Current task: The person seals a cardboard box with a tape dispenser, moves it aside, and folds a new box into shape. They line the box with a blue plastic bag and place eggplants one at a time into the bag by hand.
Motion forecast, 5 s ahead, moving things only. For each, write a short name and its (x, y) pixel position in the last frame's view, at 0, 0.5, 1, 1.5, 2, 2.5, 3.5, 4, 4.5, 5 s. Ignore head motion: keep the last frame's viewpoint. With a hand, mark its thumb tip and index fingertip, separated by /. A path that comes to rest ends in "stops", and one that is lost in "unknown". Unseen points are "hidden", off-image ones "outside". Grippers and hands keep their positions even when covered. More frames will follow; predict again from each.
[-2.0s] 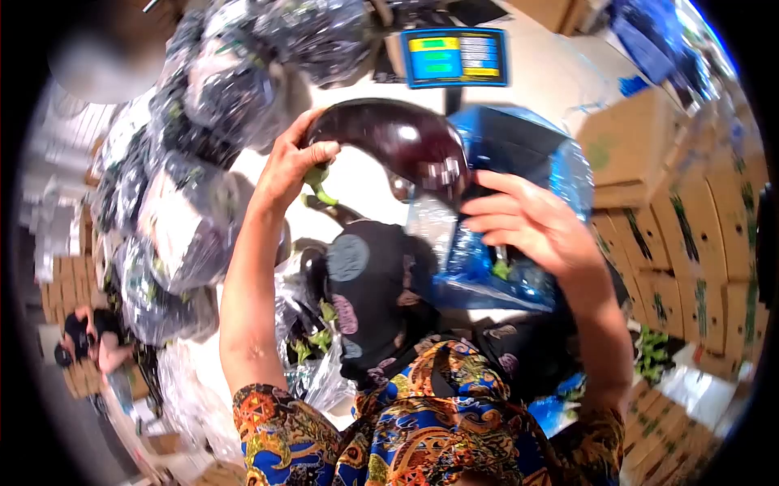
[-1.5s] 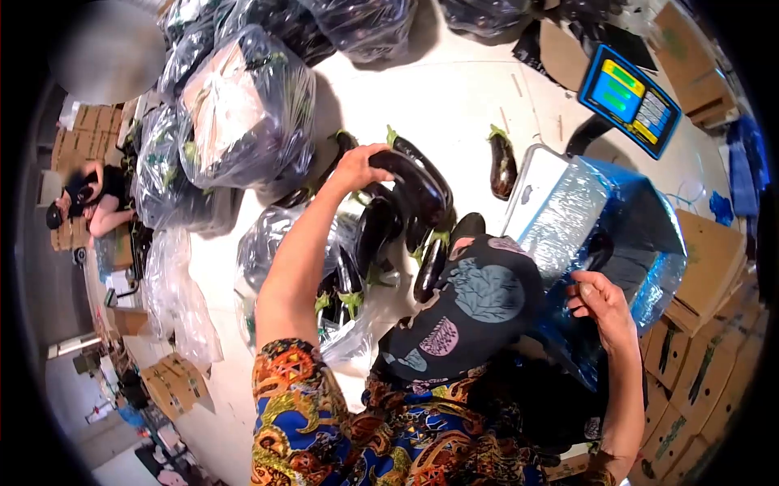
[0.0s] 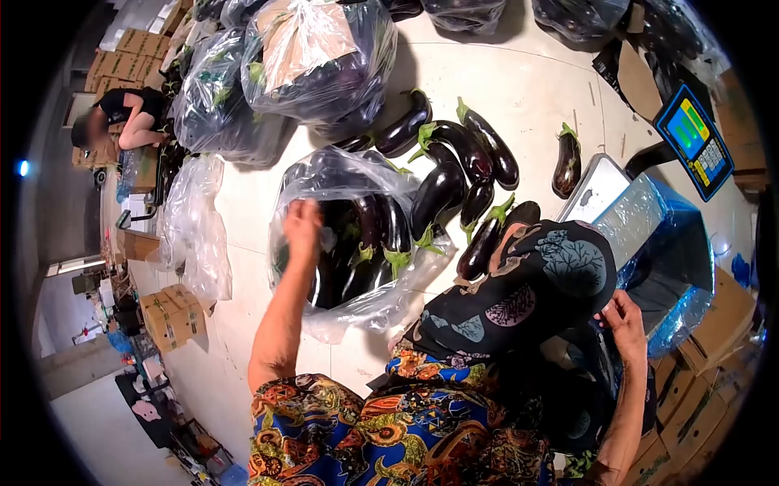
plump glossy eggplant: (437, 194) (441, 188) (430, 196) (646, 229) (678, 334) (617, 282) hidden hidden hidden hidden
long dark eggplant: hidden hidden hidden hidden hidden hidden (347, 240) (455, 252) (713, 371) (694, 375)
left hand: (320, 204)/(323, 206) (437, 214)/(423, 182) (427, 232)/(451, 202) (627, 209)/(673, 171) (583, 190)/(589, 174) (440, 252)/(443, 244) (350, 218)/(332, 213) (401, 251)/(444, 253) (680, 338)/(735, 318) (671, 311)/(711, 319)
right hand: (605, 302)/(601, 294) (600, 310)/(597, 301) (600, 306)/(597, 299) (697, 271)/(671, 250) (678, 355)/(674, 332) (599, 288)/(607, 271) (594, 301)/(605, 290) (625, 298)/(632, 281) (730, 350)/(695, 321) (677, 404)/(684, 351)

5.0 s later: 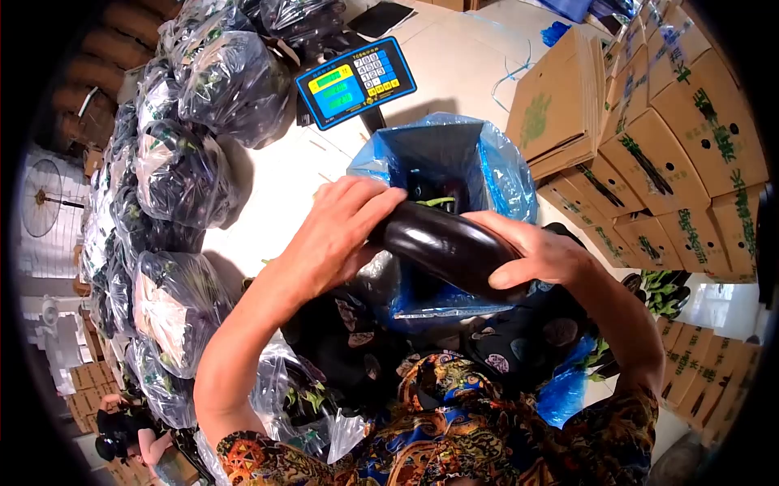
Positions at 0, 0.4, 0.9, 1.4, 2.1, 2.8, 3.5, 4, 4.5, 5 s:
long dark eggplant: (448, 248) (468, 233) (459, 228) (465, 222) (485, 217) (469, 213) (465, 206) stops
eggplant with yellow-green scarring: (303, 264) (303, 264) (303, 264) (303, 264) (303, 264) (292, 252) (279, 213) (329, 201) (331, 217) (354, 205)
left hand: (374, 251)/(407, 194) (410, 228)/(424, 191) (360, 240)/(367, 215) (330, 309)/(332, 302) (290, 304)/(287, 298) (309, 255)/(299, 233) (217, 224)/(246, 163) (283, 193)/(300, 151) (292, 216)/(313, 179) (318, 205)/(334, 172)
right hand: (490, 276)/(456, 228) (457, 228)/(453, 229) (436, 252)/(473, 224) (446, 259)/(466, 217) (482, 242)/(472, 221) (457, 241)/(448, 219) (336, 206)/(329, 214) (354, 247)/(354, 196) (344, 247)/(343, 212) (379, 245)/(384, 179)

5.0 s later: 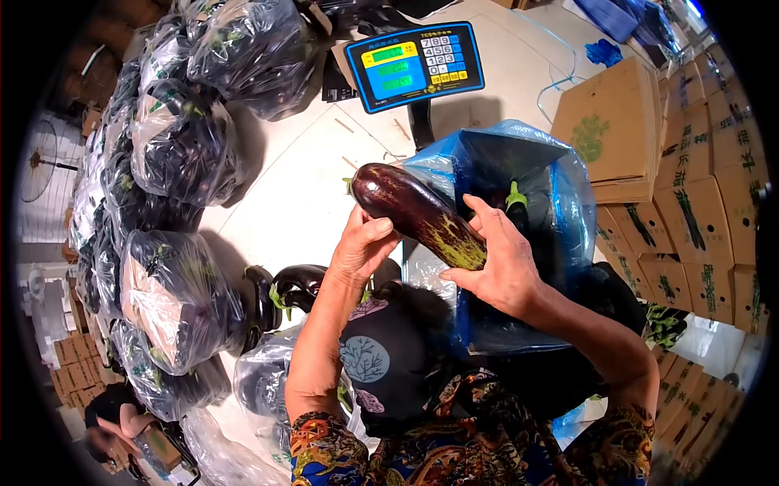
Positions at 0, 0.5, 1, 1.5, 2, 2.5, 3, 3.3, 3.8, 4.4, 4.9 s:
eggplant with yellow-green scarring: (420, 219) (412, 217) (284, 241) (324, 255) (313, 255) stops
small brownish eggplant: (372, 206) (372, 206) (372, 206) (372, 206) (370, 211) (338, 235) (331, 236) stops
thick eggplant with large green cap: hidden hidden hidden hidden hidden hidden hidden hidden (310, 430) (295, 438) (272, 397)
left hand: (388, 221)/(397, 173) (376, 216)/(389, 177) (262, 215)/(257, 218) (303, 240)/(284, 236) (364, 209)/(369, 197) (331, 227)/(330, 221) (317, 380)/(319, 379) (320, 432)/(312, 428) (321, 435)/(296, 437) (265, 455)/(274, 425) (219, 409)/(248, 354)
right hand: (451, 275)/(469, 198) (446, 278)/(458, 208) (447, 265)/(447, 252) (429, 266)/(422, 253) (424, 263)/(417, 253) (424, 261)/(420, 253) (432, 257)/(431, 251) (430, 263)/(428, 255) (436, 264)/(433, 258) (440, 280)/(435, 270) (449, 315)/(444, 287)

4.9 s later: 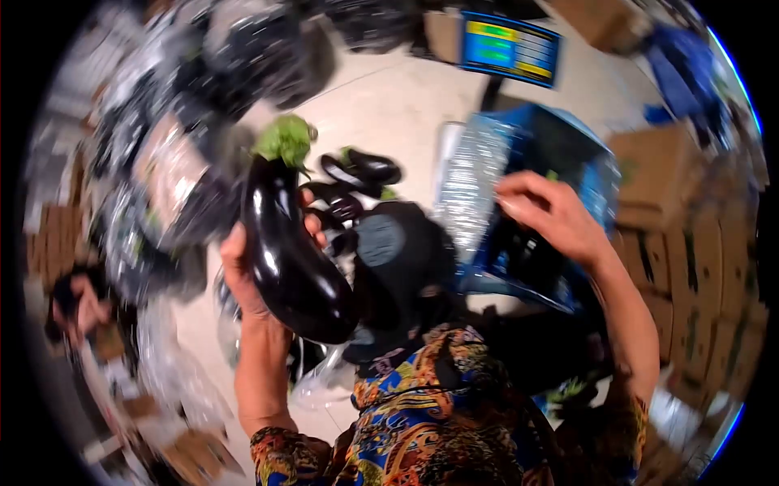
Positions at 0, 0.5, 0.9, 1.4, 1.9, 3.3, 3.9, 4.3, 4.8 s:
thick eggplant with large green cap: (292, 249) (546, 205) (535, 208) (529, 194) stops
curved eggplant with small scar: hidden hidden hidden hidden hidden (273, 321) (581, 204) (563, 208) (523, 188)
left hand: (235, 226)/(295, 187) (569, 199)/(554, 164) (533, 197)/(566, 198) (526, 220)/(537, 219) (534, 220)/(558, 217) (246, 350)/(287, 334) (560, 300)/(565, 234) (533, 292)/(539, 269) (520, 282)/(526, 264)
right hand: (509, 210)/(504, 194) (543, 242)/(553, 195) (552, 255)/(550, 232) (552, 244)/(543, 227) (556, 248)/(556, 241) (502, 249)/(493, 228) (598, 235)/(574, 203) (570, 182)/(553, 183) (507, 216)/(543, 179)

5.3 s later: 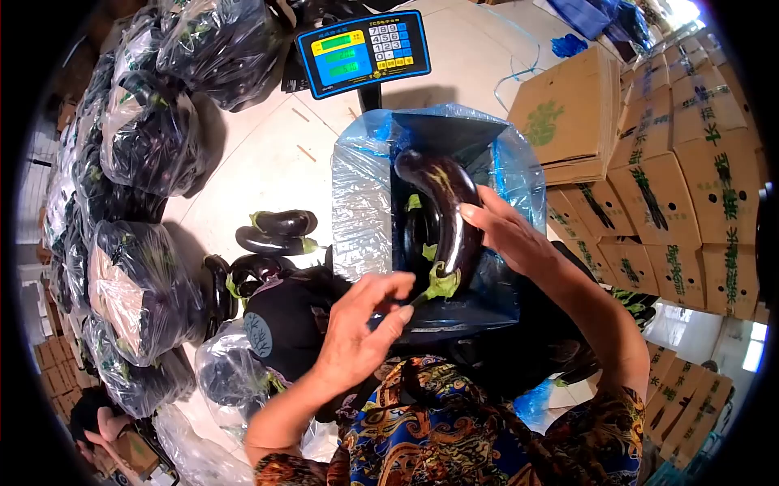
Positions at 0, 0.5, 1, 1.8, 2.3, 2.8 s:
curved eggplant with small scar: (453, 213) (489, 220) (479, 256) (477, 238) (471, 244) (477, 227)
left hand: (412, 316)/(411, 279) (454, 312)/(453, 271) (431, 293)/(471, 214) (457, 289)/(460, 232) (439, 299)/(451, 236) (487, 288)/(467, 233)
right hand: (462, 209)/(451, 197) (504, 226)/(481, 204) (523, 281)/(478, 221) (488, 225)/(484, 195) (481, 224)/(470, 201) (508, 203)/(510, 192)

